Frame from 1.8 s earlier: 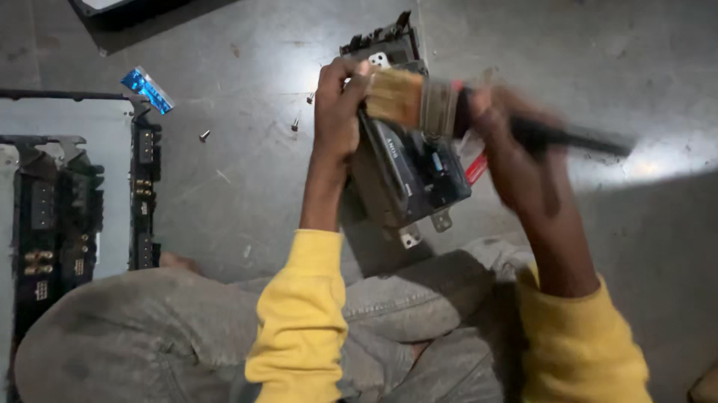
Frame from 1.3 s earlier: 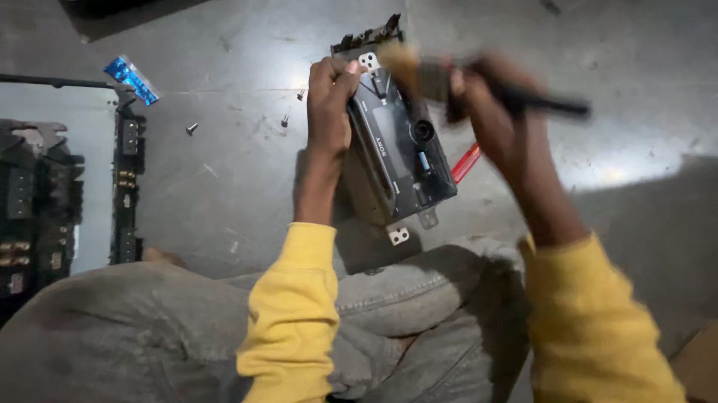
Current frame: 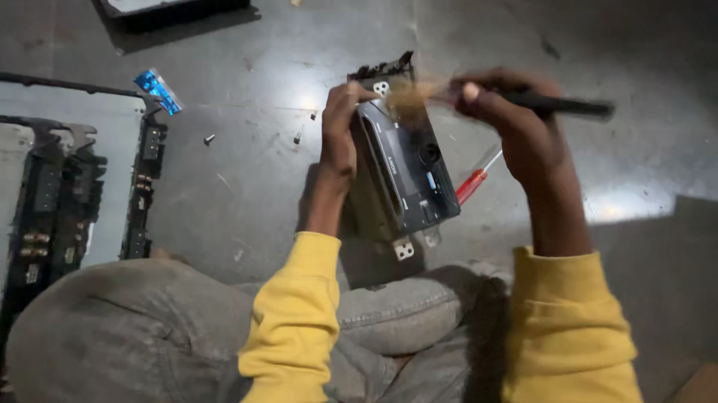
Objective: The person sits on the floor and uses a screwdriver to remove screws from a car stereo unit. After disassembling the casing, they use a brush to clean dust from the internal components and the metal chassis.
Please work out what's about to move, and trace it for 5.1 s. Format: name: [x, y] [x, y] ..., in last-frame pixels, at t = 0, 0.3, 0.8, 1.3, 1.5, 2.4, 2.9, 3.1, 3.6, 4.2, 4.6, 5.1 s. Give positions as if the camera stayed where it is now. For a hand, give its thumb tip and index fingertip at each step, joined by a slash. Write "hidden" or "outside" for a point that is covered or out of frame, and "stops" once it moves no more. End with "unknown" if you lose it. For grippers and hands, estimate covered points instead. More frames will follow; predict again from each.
car stereo unit: [402, 168] [398, 178] [407, 178] [408, 171] [409, 172] [422, 167] [388, 205] [381, 188] [390, 183] [387, 172] [386, 182] [378, 182]
black-handled paintbrush: [494, 98] [437, 163] [510, 214] [491, 187] [446, 123] [588, 297] [481, 238] [302, 222] [325, 202] [365, 186] [351, 203] [322, 252]
left hand: [352, 93]/[371, 101] [344, 82]/[378, 99] [374, 91]/[393, 103] [392, 95]/[390, 107] [372, 88]/[396, 102] [380, 98]/[363, 102] [326, 137]/[316, 130] [290, 130]/[280, 145] [317, 100]/[307, 119] [321, 101]/[323, 120] [318, 105]/[312, 124] [310, 89]/[312, 111]
right hand: [481, 100]/[466, 91] [413, 170]/[415, 148] [492, 220]/[469, 192] [486, 194]/[450, 173] [452, 158]/[436, 135] [584, 284]/[601, 246] [473, 236]/[488, 203] [284, 241]/[275, 216] [306, 209]/[314, 185] [355, 163]/[362, 156] [333, 190]/[348, 184] [321, 262]/[302, 234]

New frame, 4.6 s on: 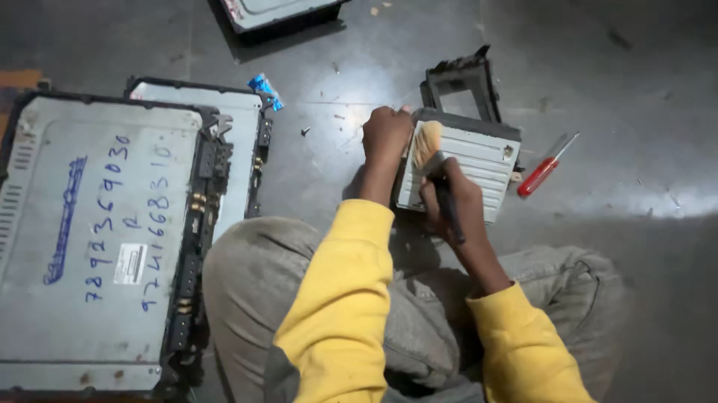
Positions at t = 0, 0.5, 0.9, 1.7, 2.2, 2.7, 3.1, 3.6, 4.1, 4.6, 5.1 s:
car stereo unit: [462, 166] [450, 166] [452, 165] [452, 161] [449, 166] [451, 168] [454, 166] stops
black-handled paintbrush: [440, 179] [413, 221] [471, 141] [535, 206] [457, 209] [408, 225] [605, 222] [525, 175] [553, 173] [542, 151] [576, 154]
left hand: [407, 102]/[398, 119] [401, 90]/[397, 109] [406, 91]/[403, 113] [391, 91]/[399, 116] [388, 93]/[397, 123] [393, 95]/[400, 125] [403, 94]/[399, 116] [408, 104]/[406, 130] stops
right hand: [426, 169]/[437, 164] [412, 229]/[396, 207] [447, 158]/[450, 141] [524, 193]/[529, 187] [466, 211]/[441, 206] [406, 232]/[405, 199] [580, 202]/[578, 190] [505, 163]/[518, 148] [516, 155]/[524, 142] [527, 156]/[519, 152] [530, 152]/[529, 143]

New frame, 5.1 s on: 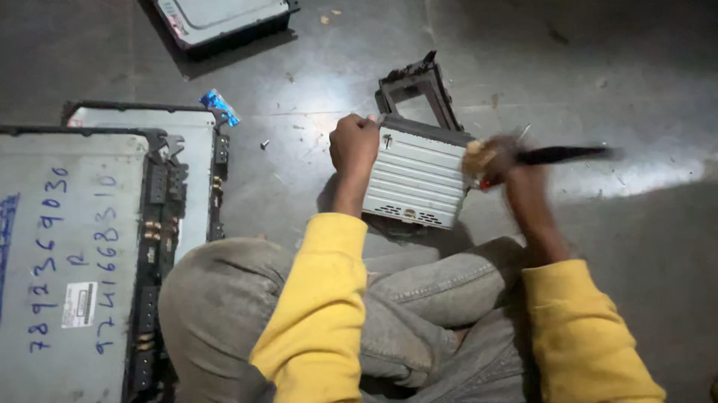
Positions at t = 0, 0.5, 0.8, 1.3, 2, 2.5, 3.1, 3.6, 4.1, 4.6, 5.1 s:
car stereo unit: [417, 175] [415, 175] [430, 174] [417, 176] [430, 173] [429, 168] [418, 194] [418, 194] [418, 194] [410, 189] [421, 188]
black-handled paintbrush: [533, 156] [500, 167] [404, 174] [516, 123] [387, 167] [392, 169] [519, 194] [438, 0] [460, 159] [527, 172] [508, 167]
left hand: [370, 117]/[368, 127] [372, 116]/[367, 126] [361, 114]/[370, 134] [367, 116]/[369, 134] [337, 104]/[353, 130] [343, 103]/[354, 124] [324, 66]/[412, 65] [350, 68]/[401, 56] [324, 61]/[390, 38] [360, 118]/[340, 137] [367, 101]/[332, 120]
right hand: [491, 157]/[489, 148] [468, 164]/[464, 162] [377, 157]/[383, 139] [524, 126]/[514, 114] [384, 164]/[395, 158] [386, 165]/[392, 161] [467, 155]/[455, 131] outside [399, 121]/[395, 113] [508, 155]/[515, 135] [489, 148]/[477, 136]

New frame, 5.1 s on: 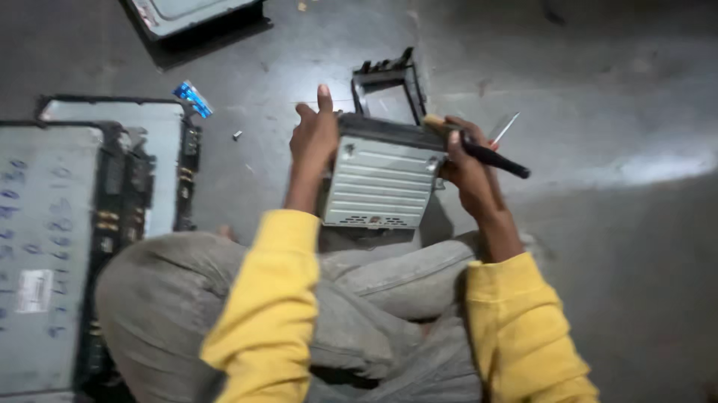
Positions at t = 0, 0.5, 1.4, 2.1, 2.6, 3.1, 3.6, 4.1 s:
car stereo unit: [381, 174] [359, 171] [345, 140] [351, 103] [362, 100] [361, 108] [359, 93] [367, 92]
black-handled paintbrush: [477, 149] [471, 145] [492, 138] [426, 108] [475, 99] [454, 62] [425, 104] [461, 187]
left hand: [323, 80]/[296, 102] [367, 66]/[317, 78] [347, 72]/[338, 105] [341, 74]/[344, 65] [349, 80]/[355, 73] [343, 92]/[345, 81] [342, 78]/[349, 69] [347, 79]/[355, 72]
right hand: [453, 129]/[447, 116] [448, 123]/[450, 112] [479, 116]/[471, 110] [394, 91]/[403, 74] [437, 63]/[439, 60] [385, 71]/[384, 59] [388, 117]/[394, 102] [457, 165]/[461, 157]

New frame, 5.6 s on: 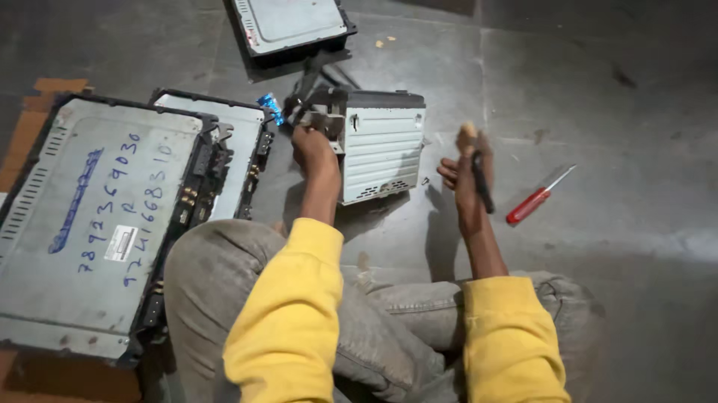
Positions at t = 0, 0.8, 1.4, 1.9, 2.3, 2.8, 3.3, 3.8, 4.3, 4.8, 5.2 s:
car stereo unit: [379, 148] [447, 158] [442, 156] [416, 170] [408, 177] [419, 180] [413, 198] [411, 186] [414, 187] [415, 190] [422, 191]
black-handled paintbrush: [477, 168] [562, 179] [513, 163] [436, 184] [501, 186] [442, 200] [465, 190] [475, 178] [571, 106] [465, 73] [504, 54]
black plastic stereo fascia: [317, 90] [343, 140] stops
left hand: [309, 128]/[315, 127] [369, 135]/[382, 131] [371, 150]/[383, 152] [397, 119]/[390, 124] [397, 121]/[406, 110] [393, 105]/[417, 127] [391, 106]/[414, 130] [378, 98]/[402, 117] [381, 102]/[405, 120] [370, 94]/[401, 116] [374, 92]/[402, 114]
right hand: [470, 151]/[480, 138] [531, 160]/[569, 132] [495, 171]/[513, 119] [432, 171]/[433, 144] [489, 150]/[455, 150] [421, 200]/[413, 197] [435, 171]/[433, 147] [415, 162]/[418, 152] [526, 104]/[536, 99] [454, 52]/[465, 72] [452, 54]/[446, 76]

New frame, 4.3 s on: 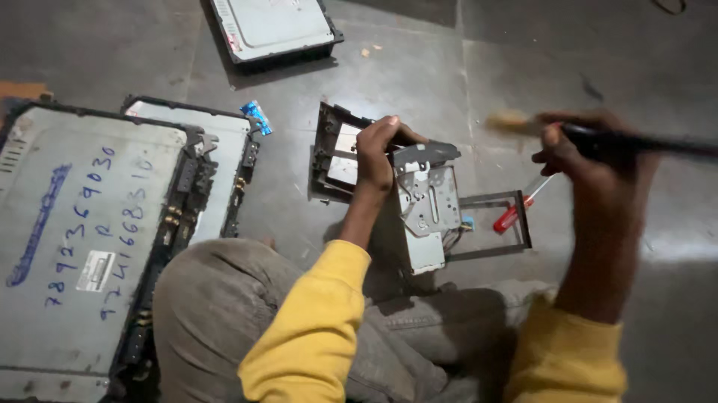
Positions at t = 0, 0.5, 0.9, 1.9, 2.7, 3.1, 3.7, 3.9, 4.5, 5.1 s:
car stereo unit: [424, 207] [425, 210] [432, 211] [429, 209] [422, 224] [372, 186] [362, 167] [365, 181] [401, 194] [425, 215]
black-handled paintbrush: [595, 137] [465, 94] [507, 80] [533, 365] [536, 297] [488, 216] [449, 205] [438, 186] [531, 218] [447, 254]
left hand: [391, 120]/[414, 138] [379, 111]/[410, 134] [382, 109]/[410, 131] [390, 114]/[415, 141] [460, 163]/[414, 124] [354, 124]/[347, 124] [313, 83]/[311, 110] [328, 83]/[332, 126] [391, 135]/[378, 134] [433, 163]/[421, 149]
right hand: [549, 132]/[557, 126] [467, 73]/[478, 93] [470, 76]/[462, 99] [497, 296]/[488, 284] [545, 273]/[523, 252] [516, 202]/[495, 170] [451, 197]/[448, 184] [455, 194]/[447, 178] [517, 205]/[524, 192] [495, 226]/[515, 209]

